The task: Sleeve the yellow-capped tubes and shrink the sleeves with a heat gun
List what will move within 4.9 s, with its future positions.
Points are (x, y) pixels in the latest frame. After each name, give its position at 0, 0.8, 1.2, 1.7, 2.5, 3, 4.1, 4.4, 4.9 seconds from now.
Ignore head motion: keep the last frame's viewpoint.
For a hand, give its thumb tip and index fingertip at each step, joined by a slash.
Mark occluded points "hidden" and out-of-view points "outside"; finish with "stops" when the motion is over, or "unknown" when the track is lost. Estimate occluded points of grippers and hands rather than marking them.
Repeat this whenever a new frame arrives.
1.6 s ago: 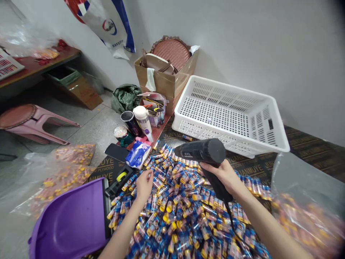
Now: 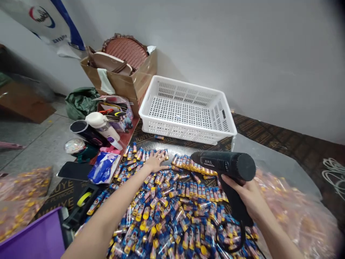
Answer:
black heat gun: (229, 170) (294, 198) (306, 197) outside (249, 171) (323, 205) (288, 205) (296, 212) (262, 186)
left hand: (168, 167)/(169, 157) (170, 168)/(169, 165) (188, 171)/(186, 169) (215, 173)/(211, 167) (176, 157)/(178, 152) (222, 164)/(222, 160) (207, 167)/(201, 160) (202, 168)/(198, 163) (186, 196)/(181, 190)
right hand: (222, 176)/(221, 173) (289, 205)/(278, 198) (305, 206)/(288, 198) outside (254, 181)/(241, 176) (319, 211)/(307, 206) (294, 215)/(280, 205) (296, 221)/(283, 213) (263, 196)/(252, 185)

